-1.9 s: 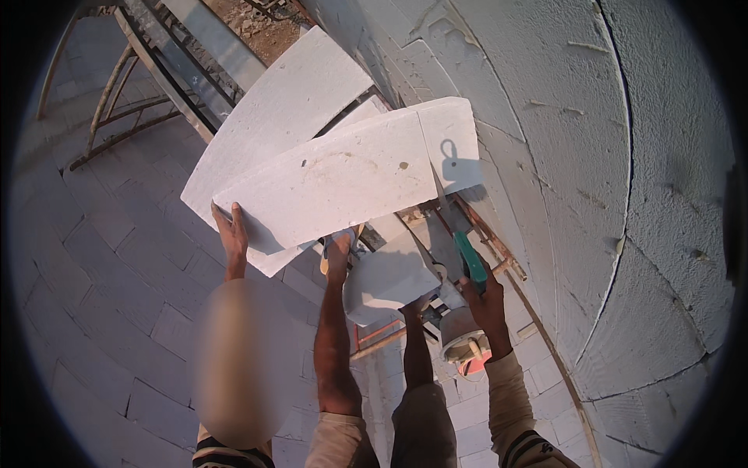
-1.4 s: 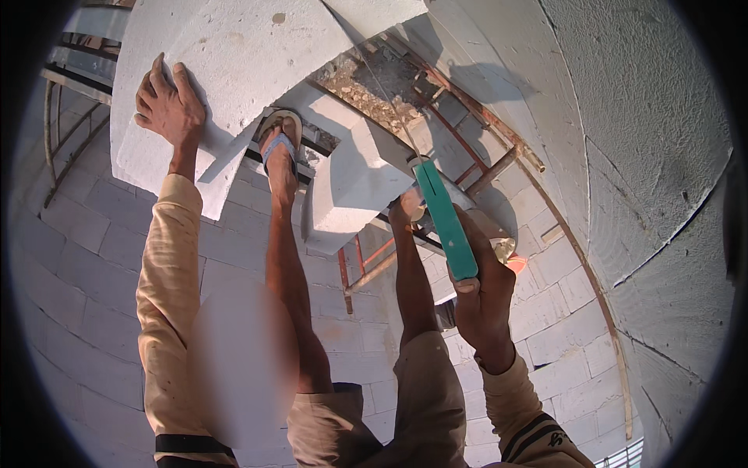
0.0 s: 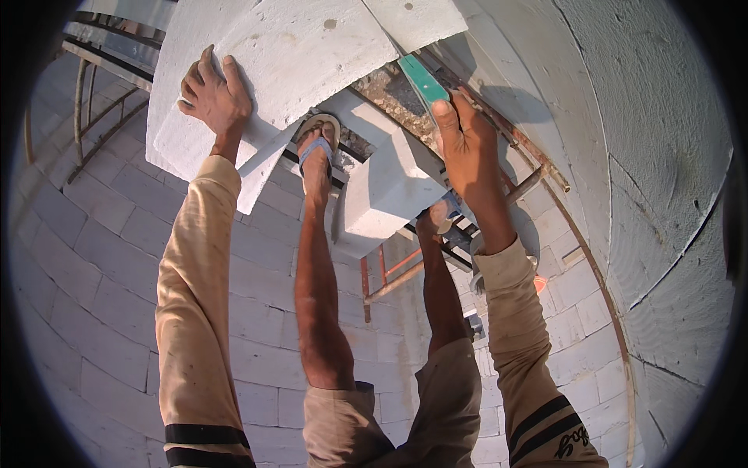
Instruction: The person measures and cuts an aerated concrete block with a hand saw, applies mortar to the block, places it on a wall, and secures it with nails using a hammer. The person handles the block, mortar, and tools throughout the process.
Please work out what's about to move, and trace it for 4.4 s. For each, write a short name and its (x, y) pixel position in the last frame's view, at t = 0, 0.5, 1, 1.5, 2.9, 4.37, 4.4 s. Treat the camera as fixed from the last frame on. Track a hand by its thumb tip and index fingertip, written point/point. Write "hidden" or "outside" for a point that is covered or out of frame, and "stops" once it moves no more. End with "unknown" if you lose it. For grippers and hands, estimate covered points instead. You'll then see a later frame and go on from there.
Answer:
hand saw with green handle: (406, 61) (406, 62) (426, 96) (425, 95) (446, 144) (526, 324) (526, 324)
long white aerated concrete block: (292, 58) (293, 60) (287, 62) (281, 59) (282, 76) (268, 87) (268, 87)
left hand: (232, 60)/(212, 46) (233, 60)/(210, 46) (231, 61)/(208, 47) (229, 62)/(205, 48) outside (440, 145)/(478, 111) (440, 144)/(479, 111)
right hand: (445, 116)/(451, 111) (450, 124)/(442, 123) (460, 167)/(457, 153) (453, 165)/(451, 146) (480, 236)/(477, 190) (546, 399)/(541, 378) (545, 398)/(540, 377)

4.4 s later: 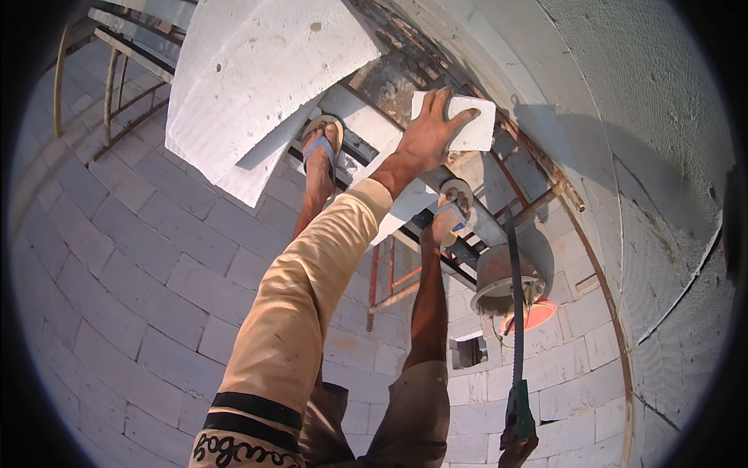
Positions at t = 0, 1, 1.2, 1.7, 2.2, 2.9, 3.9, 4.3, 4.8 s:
hand saw with green handle: (519, 345) (429, 113) (413, 96) (415, 115) (410, 151) (443, 156) (468, 244) (465, 239) (476, 240)
long white aerated concrete block: (269, 82) (268, 73) (269, 74) (279, 74) (282, 87) (288, 85) (281, 81) (261, 67) (255, 61)
small white concrete block offcut: (453, 122) (434, 68) stops
left hand: (438, 145)/(478, 111) (346, 70)/(307, 9) (341, 60)/(299, 10) (335, 28)/(283, 2) (351, 57)/(303, 17) (351, 55)/(303, 15) (330, 37)/(281, 1) (319, 29)/outside (308, 13)/outside
right hand: (526, 430)/(527, 406) (433, 207)/(448, 195) (406, 176)/(425, 164) (416, 197)/(429, 181) (405, 218)/(421, 195) (439, 238)/(454, 221) (408, 275)/(419, 267) (402, 270)/(417, 263) (382, 272)/(387, 270)

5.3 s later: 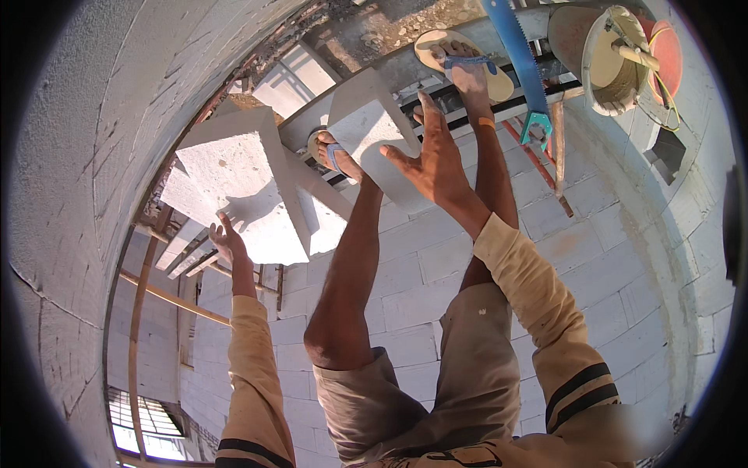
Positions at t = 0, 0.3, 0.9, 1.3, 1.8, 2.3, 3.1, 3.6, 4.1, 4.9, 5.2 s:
long white aerated concrete block: (240, 187) (255, 179) (287, 168) (314, 174) (531, 233) (609, 171) (475, 109) (476, 129) (470, 135) (453, 125) (453, 125)
left hand: (220, 211)/(213, 225) (257, 230)/(255, 243) (262, 264)/(280, 256) (263, 269)/(279, 252) (253, 224)/(286, 196) (391, 115)/(404, 107) (525, 196)/(464, 133) (525, 210)/(498, 163) (513, 221)/(460, 178) (276, 312)/(271, 291) outside
right hand: (388, 150)/(425, 98) (362, 165)/(383, 104) (230, 139)/(227, 136) (249, 230)/(234, 146) outside/(616, 447) unknown

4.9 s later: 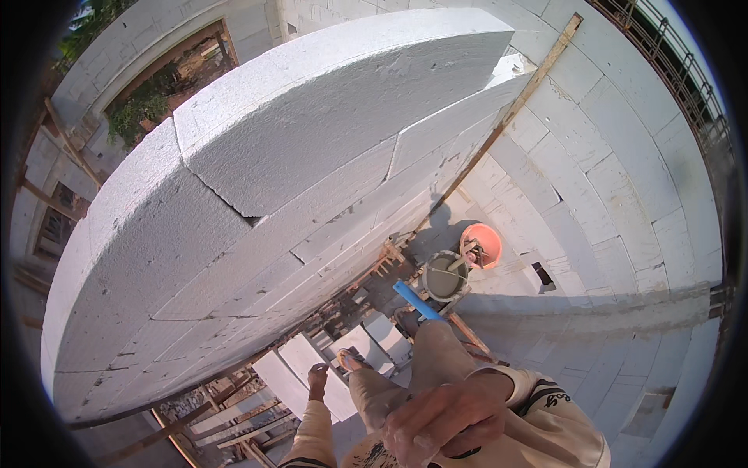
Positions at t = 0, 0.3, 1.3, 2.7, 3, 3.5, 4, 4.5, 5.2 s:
left hand: (327, 366)/(325, 366) (316, 340)/(312, 334) (257, 154)/(208, 109) (169, 236)/(138, 201) (174, 241)/(149, 194) (184, 208)/(165, 157) (163, 183)/(126, 145) (413, 281)/(404, 279) (464, 275)/(462, 277)
right hand: (440, 455)/outside (459, 391)/(435, 365) (469, 400)/(471, 395) (473, 274)/(472, 271) (476, 257)/(474, 254) (498, 270)/(499, 274) (498, 314)/(498, 316) (475, 285)/(477, 284) (454, 272)/(454, 271)

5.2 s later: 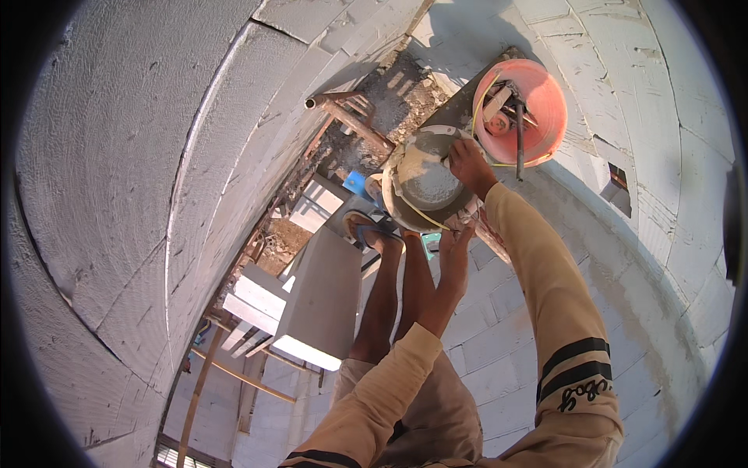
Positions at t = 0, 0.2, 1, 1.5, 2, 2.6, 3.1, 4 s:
grey mortar bucket: (430, 180) (426, 182) outside hidden hidden hidden hidden hidden
trowel with wooden handle: (442, 164) (443, 166) (354, 445) outside hidden hidden hidden hidden
left hand: (470, 221)/(468, 212) (455, 228)/(458, 231) unknown
right hand: (459, 164)/(460, 159) (454, 177)/(455, 169) (422, 453)/(433, 440) outside unknown

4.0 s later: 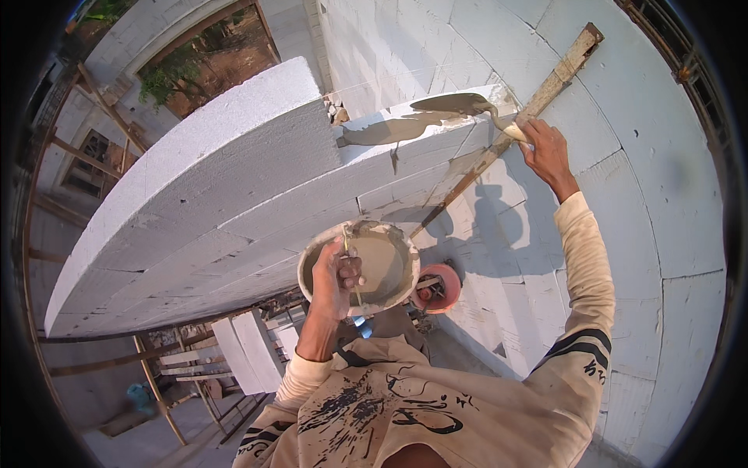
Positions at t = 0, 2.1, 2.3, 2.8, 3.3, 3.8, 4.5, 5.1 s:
grey mortar bucket: (360, 269) (378, 278) (377, 277) (374, 271) (375, 271) (376, 270) (369, 279) (370, 274)
trowel with wooden handle: (473, 109) (483, 121) (481, 115) (411, 243) (385, 281) (423, 220) (469, 127) (400, 278)
left hand: (337, 239)/(352, 253) (344, 250)/(354, 267) (344, 251)/(354, 267) (347, 252)/(357, 266) (345, 248)/(361, 264) (340, 246)/(352, 264) (333, 256)/(343, 272) (340, 258)/(351, 275)
right hand: (523, 143)/(519, 121) (479, 150)/(457, 146) (474, 145)/(452, 142) (443, 293)/(444, 283) (410, 305)/(417, 294) (449, 276)/(455, 264) (473, 156)/(448, 150) (429, 304)/(432, 297)

